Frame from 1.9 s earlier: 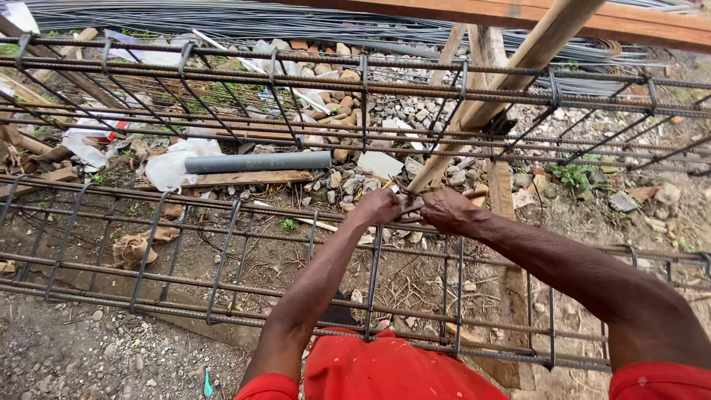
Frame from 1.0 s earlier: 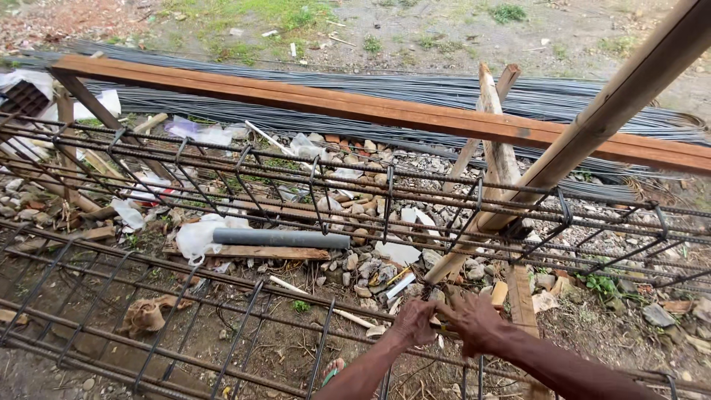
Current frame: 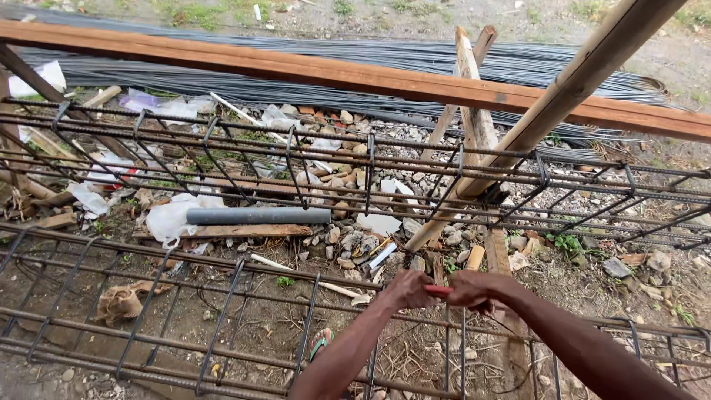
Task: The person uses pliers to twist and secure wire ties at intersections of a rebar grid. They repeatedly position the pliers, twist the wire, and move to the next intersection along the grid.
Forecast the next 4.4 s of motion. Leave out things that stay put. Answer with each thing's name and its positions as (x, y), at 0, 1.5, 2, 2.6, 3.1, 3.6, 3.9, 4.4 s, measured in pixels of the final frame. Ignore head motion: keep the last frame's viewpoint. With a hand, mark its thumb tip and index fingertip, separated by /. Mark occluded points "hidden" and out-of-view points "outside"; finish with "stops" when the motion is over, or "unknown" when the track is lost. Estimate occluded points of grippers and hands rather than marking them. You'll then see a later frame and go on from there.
red-handled pliers: (442, 292) (446, 292) (445, 281) (452, 296) (461, 312) (424, 372) outside outside
thin tie wire: (513, 333) (538, 296) (517, 304) (530, 310) (522, 331) hidden hidden hidden
left hand: (428, 301)/(425, 298) (439, 290)/(436, 273) (445, 281)/(435, 264) (445, 295)/(435, 293) (449, 312)/(450, 306) (392, 342)/(405, 341) (355, 378)/(380, 374) (367, 384)/(384, 379)
right hand: (452, 302)/(449, 293) (446, 301)/(439, 272) (459, 285)/(453, 268) (463, 303)/(463, 294) (453, 322)/(467, 332) outside/(428, 393) outside outside

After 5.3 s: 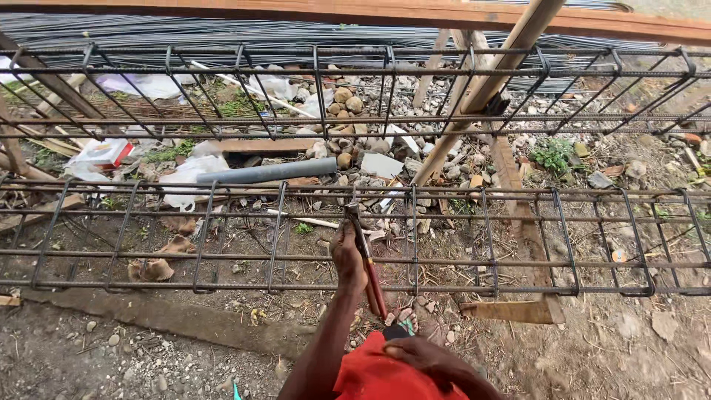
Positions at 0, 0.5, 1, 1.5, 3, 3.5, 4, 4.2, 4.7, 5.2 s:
red-handled pliers: (369, 264) (363, 256) (395, 253) (401, 327) (388, 334) (392, 342) (393, 343) (387, 343) (375, 323) (364, 321)
thin tie wire: hidden hidden hidden (364, 276) (352, 295) (359, 297) (354, 292) (357, 296) (351, 293) (345, 289)
left hand: (351, 228)/(363, 230) (355, 219)/(372, 221) (349, 238)/(354, 235) (356, 275)/(357, 266) (350, 282)/(334, 295) (356, 275)/(339, 286) (354, 275)/(338, 287) (353, 274)/(339, 287) (342, 280)/(337, 289) (338, 273)/(337, 276)
right hand: (388, 349)/(379, 356) (351, 247)/(357, 231) (384, 244)/(387, 244) (377, 317)/(376, 325) (374, 330)/(367, 320) (378, 335)/(372, 323) (380, 331)/(375, 319) (376, 335)/(373, 322) (359, 307)/(355, 312) (346, 307)/(345, 300)

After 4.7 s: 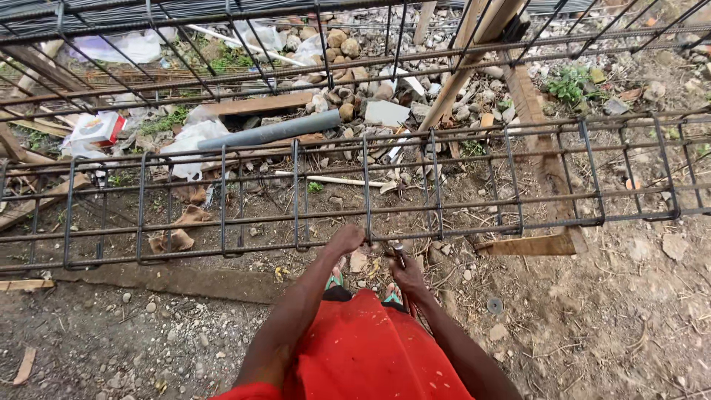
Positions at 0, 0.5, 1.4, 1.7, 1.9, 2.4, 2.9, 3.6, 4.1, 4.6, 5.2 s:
red-handled pliers: (404, 272) (393, 271) (386, 265) (388, 266) (385, 266) (377, 275) (380, 274) (385, 264) (387, 257) (374, 254) (388, 246)
left hand: (365, 235)/(361, 244) (361, 228)/(359, 232) (354, 226)/(358, 236) (360, 228)/(361, 238) (361, 235)/(364, 241) (373, 240)/(372, 239) (375, 234)/(367, 235) (368, 230)/(365, 240) (373, 240)/(367, 249) stops
right hand: (387, 259)/(383, 264) (375, 260)/(372, 254) (373, 248)/(372, 251) (374, 248)/(371, 251) (374, 252)/(370, 253) (371, 252)/(376, 254) (373, 255)/(373, 255) (372, 246)/(373, 252) (372, 251)/(367, 250) (365, 246)/(368, 250) (379, 245)/(385, 243)

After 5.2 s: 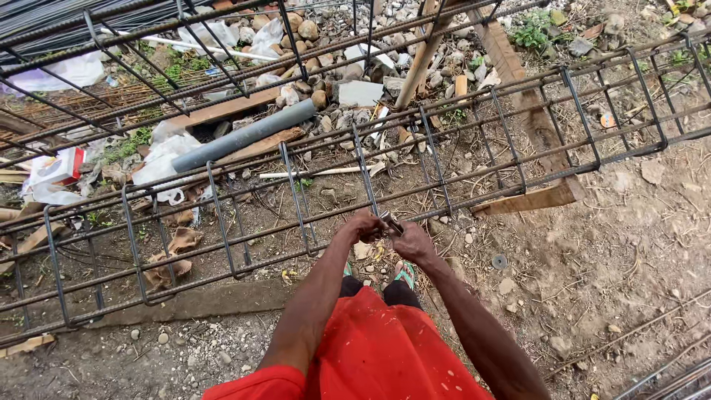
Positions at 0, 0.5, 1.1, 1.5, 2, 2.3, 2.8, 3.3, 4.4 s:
red-handled pliers: (400, 233) (396, 275) (391, 244) (413, 275) (460, 244) (503, 240) (416, 275) (404, 277) (415, 277)
thin tie wire: (382, 223) (382, 235) (376, 230) (381, 245) (384, 243) (381, 242) (377, 239) (379, 242) (385, 244)
left hand: (381, 225)/(381, 228) (380, 222)/(375, 222) (381, 226)/(380, 228) (384, 233)/(371, 225) (377, 245)/(382, 245) (376, 248)/(380, 247) (371, 248)/(378, 253) (379, 251)/(380, 256) (400, 236)/(406, 247)
right hand: (392, 234)/(396, 230) (380, 256)/(384, 256) (378, 243)/(376, 249) (395, 267)/(395, 277) (487, 214)/(477, 221) (506, 216)/(505, 219) (412, 280)/(398, 263) (396, 267)/(389, 267) (424, 304)/(416, 295)

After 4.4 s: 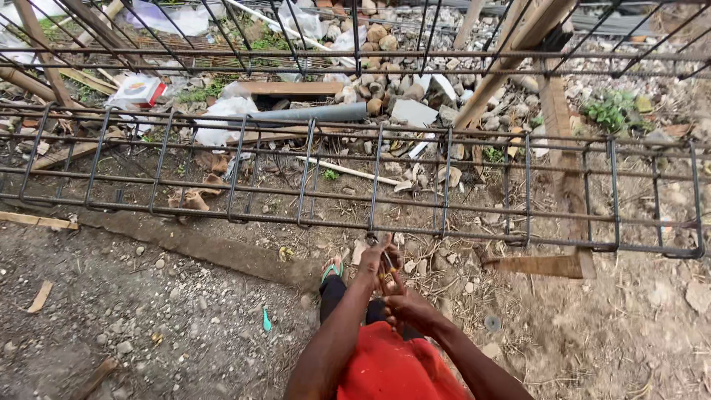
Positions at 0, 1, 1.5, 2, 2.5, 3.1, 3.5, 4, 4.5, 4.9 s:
red-handled pliers: (388, 277) (393, 278) (404, 263) (435, 264) (457, 245) (373, 246) (411, 247) (401, 218) (398, 222) (393, 221)
thin tie wire: (372, 236) (376, 233) (387, 234) (398, 235) (412, 237) (372, 220) (369, 182) (385, 185) stops
left hand: (389, 234)/(390, 246) (396, 240)/(396, 243) (413, 234)/(410, 232) (429, 224)/(429, 226) (410, 236)/(410, 255) (371, 201)/(372, 217) (367, 181)/(368, 190) (385, 182)/(387, 185) (382, 185)/(377, 185) (380, 183)/(376, 182)
right hand: (386, 304)/(383, 294) (384, 294)/(390, 300) (394, 291)/(406, 296) (435, 266)/(418, 266) (440, 235)/(437, 240) (363, 262)/(366, 257) (395, 233)/(396, 236) (383, 207)/(381, 206) (386, 211)/(385, 211) (381, 212)/(379, 210)

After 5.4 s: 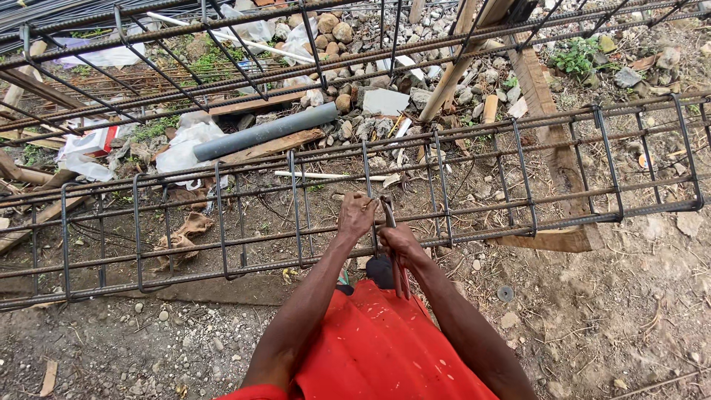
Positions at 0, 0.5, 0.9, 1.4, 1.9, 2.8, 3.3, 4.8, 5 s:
red-handled pliers: (396, 244) (392, 241) (393, 240) (387, 223) (383, 220) (382, 218) (383, 217) (376, 211) (381, 188)
thin tie wire: (373, 202) (372, 216) (370, 228) (365, 222) (368, 219) (371, 209) (370, 206) (367, 213) (371, 206)
left hand: (373, 201)/(371, 205) (370, 207)/(371, 218) (369, 226)/(369, 230) (362, 227)/(359, 213) (374, 233)/(365, 230) (369, 221)/(370, 221) (365, 210)/(370, 216) (376, 227)/(376, 221) (379, 223)/(376, 222)
right hand: (381, 232)/(382, 234) (379, 229)/(378, 231) (378, 222)/(381, 229) (372, 225)/(377, 229) (372, 223)/(378, 225) (372, 227)/(377, 232) (371, 226)/(376, 230) (381, 225)/(378, 224) (380, 200)/(379, 199)

